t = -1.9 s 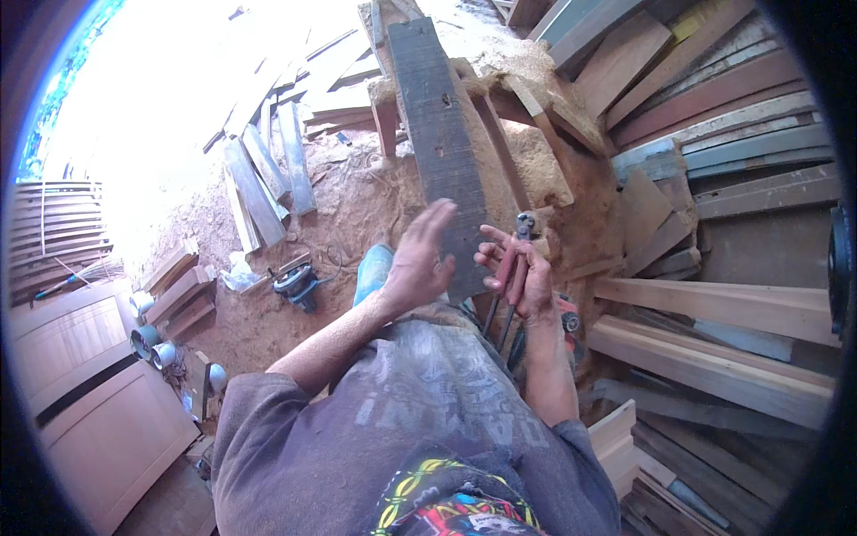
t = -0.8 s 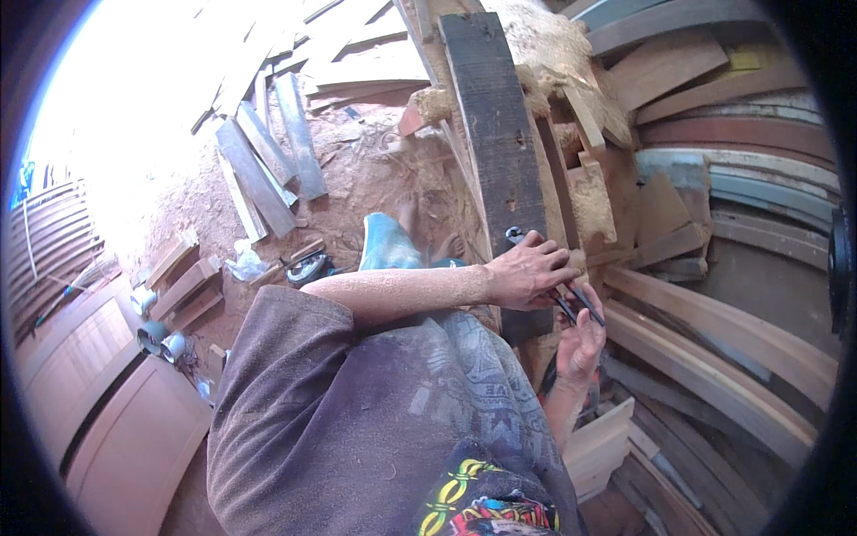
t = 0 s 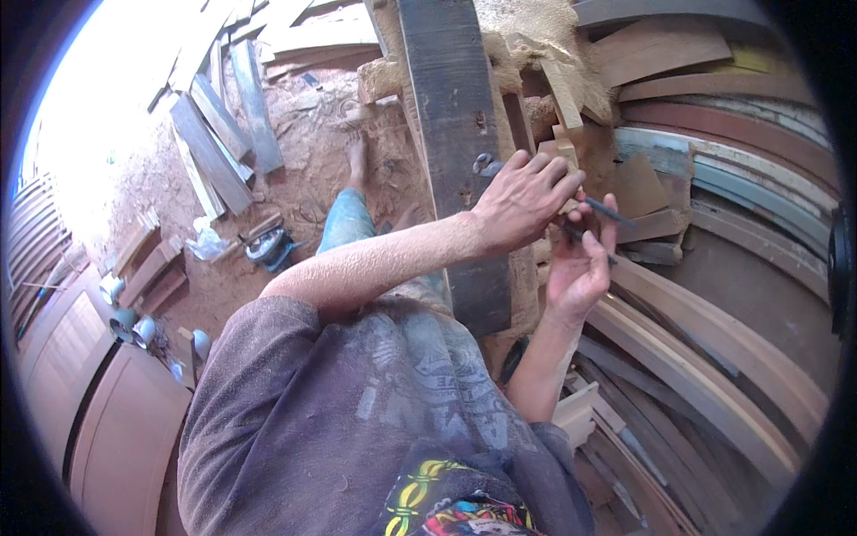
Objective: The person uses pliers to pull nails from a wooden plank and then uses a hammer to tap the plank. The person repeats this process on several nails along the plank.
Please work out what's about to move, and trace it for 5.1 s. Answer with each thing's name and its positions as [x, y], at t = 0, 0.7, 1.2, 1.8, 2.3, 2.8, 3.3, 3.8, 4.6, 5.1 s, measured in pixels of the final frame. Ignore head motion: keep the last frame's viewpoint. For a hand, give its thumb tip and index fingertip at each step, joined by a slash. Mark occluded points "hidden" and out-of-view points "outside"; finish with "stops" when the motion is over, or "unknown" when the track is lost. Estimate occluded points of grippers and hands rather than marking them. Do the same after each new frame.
red-handled pliers: [549, 201] [555, 141] [548, 128] [539, 118] [529, 91] [539, 82] [539, 121] [556, 141] [559, 95] [543, 97]
left hand: [550, 214]/[579, 176] [564, 155]/[576, 104] [557, 134]/[549, 112] [548, 119]/[531, 91] [550, 122]/[532, 84] [554, 103]/[536, 68] [543, 132]/[547, 102] [569, 160]/[575, 100] [575, 103]/[551, 86] [566, 111]/[543, 83]
right hand: [592, 238]/[605, 195] [603, 168]/[613, 119] [643, 95]/[609, 97] [603, 53]/[578, 85] [583, 33]/[566, 66] [580, 26]/[567, 56] [612, 94]/[588, 85] [636, 155]/[615, 119] [626, 41]/[603, 69] [607, 45]/[584, 67]

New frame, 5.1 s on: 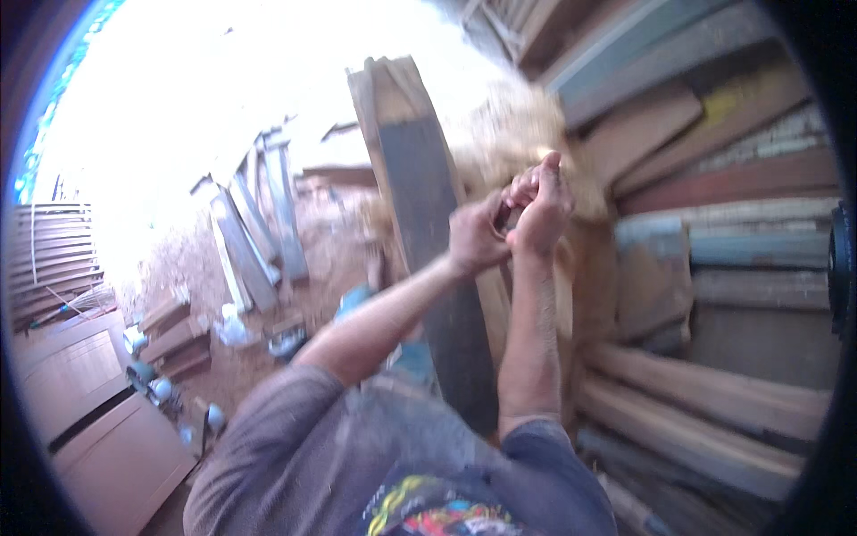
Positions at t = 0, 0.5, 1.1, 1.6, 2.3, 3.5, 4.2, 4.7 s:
dark wooden plank: [437, 261] [437, 261] [437, 261] [437, 261] [437, 261] [416, 310] [424, 267] [427, 266]
red-handled pliers: [506, 217] [477, 185] [533, 289] [524, 243] [519, 232] [555, 364] [538, 363] [527, 392]
left hand: [530, 226]/[511, 203] [506, 179]/[492, 148] [550, 293]/[544, 275] [533, 249]/[530, 214] [526, 232]/[509, 211] [362, 289]/[416, 233] [378, 309]/[342, 271] [371, 319]/[386, 337]
right hand: [553, 157]/[534, 184] [490, 99]/[487, 136] [597, 282]/[580, 264] [567, 220]/[560, 200] [563, 158]/[544, 187] [627, 388]/[613, 350] [618, 364]/[593, 331] [587, 380]/[566, 357]

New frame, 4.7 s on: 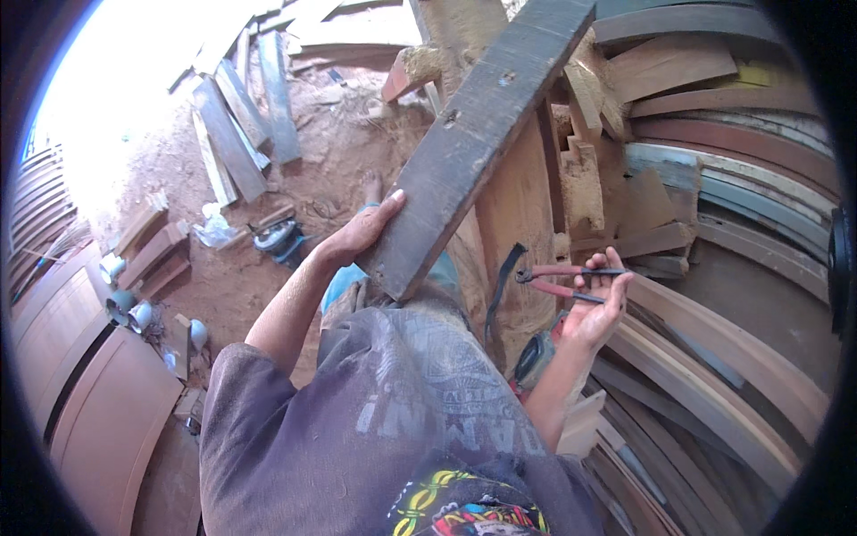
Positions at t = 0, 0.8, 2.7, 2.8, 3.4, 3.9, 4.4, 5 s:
dark wooden plank: [471, 131] [521, 160] [399, 118] [401, 117] [447, 150] [404, 145] [426, 82] [430, 111]
red-handled pliers: [569, 281] [537, 233] [542, 262] [540, 259] [531, 272] [529, 273] [519, 258] [519, 258]
left hand: [397, 189]/[404, 214] [394, 232]/[396, 247] [359, 205]/[349, 196] [363, 207]/[350, 195] [375, 244]/[367, 224] [320, 216]/[335, 221] [326, 189]/[320, 188] [347, 199]/[338, 195]
right hand: [634, 275]/[610, 250] [617, 281]/[594, 272] [601, 264]/[587, 257] [596, 262]/[585, 258] [560, 282]/[555, 283] [553, 282]/[568, 278] [593, 382]/[597, 379] [507, 408]/[520, 413]

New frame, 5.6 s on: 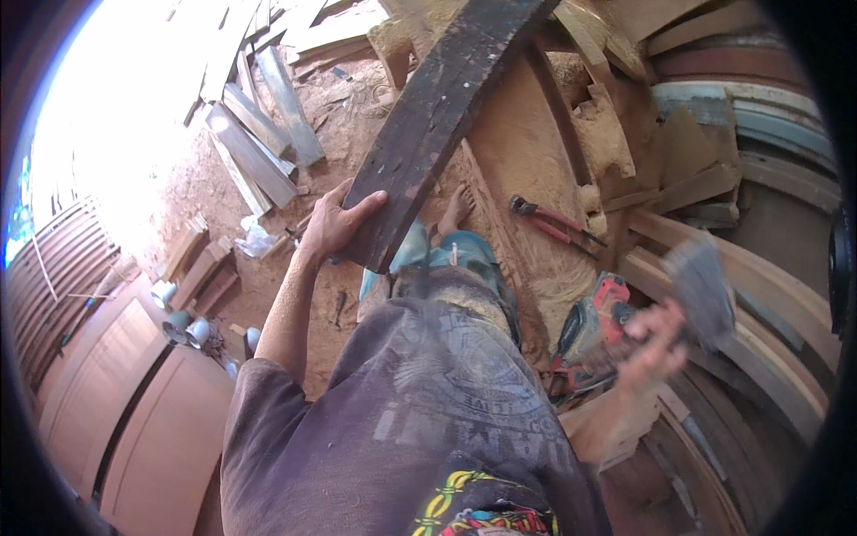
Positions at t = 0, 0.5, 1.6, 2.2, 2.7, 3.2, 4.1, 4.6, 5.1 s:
dark wooden plank: [439, 107] [452, 107] [452, 107] [431, 118] [470, 84] [506, 143] [479, 140] [470, 118] [458, 146]
hatchet-style hammer with wooden handle: [663, 328] [497, 143] [511, 139] [532, 100] [584, 216] [581, 273] [639, 387] [579, 407] [566, 397]
left hand: [382, 196]/[368, 184] [398, 202]/[376, 187] [393, 197]/[382, 192] [368, 183]/[400, 200] [389, 197]/[342, 185] [422, 229]/[407, 207] [461, 208]/[467, 211] [454, 140]/[461, 152] [445, 174]/[464, 179]
right hand: [672, 311]/[658, 306] [476, 136]/[484, 139] [495, 120]/[505, 129] [492, 92]/[507, 112] [571, 196]/[575, 209] [573, 252]/[575, 260] [652, 371]/[651, 366] [578, 394]/[585, 400] [558, 388]/[571, 392]

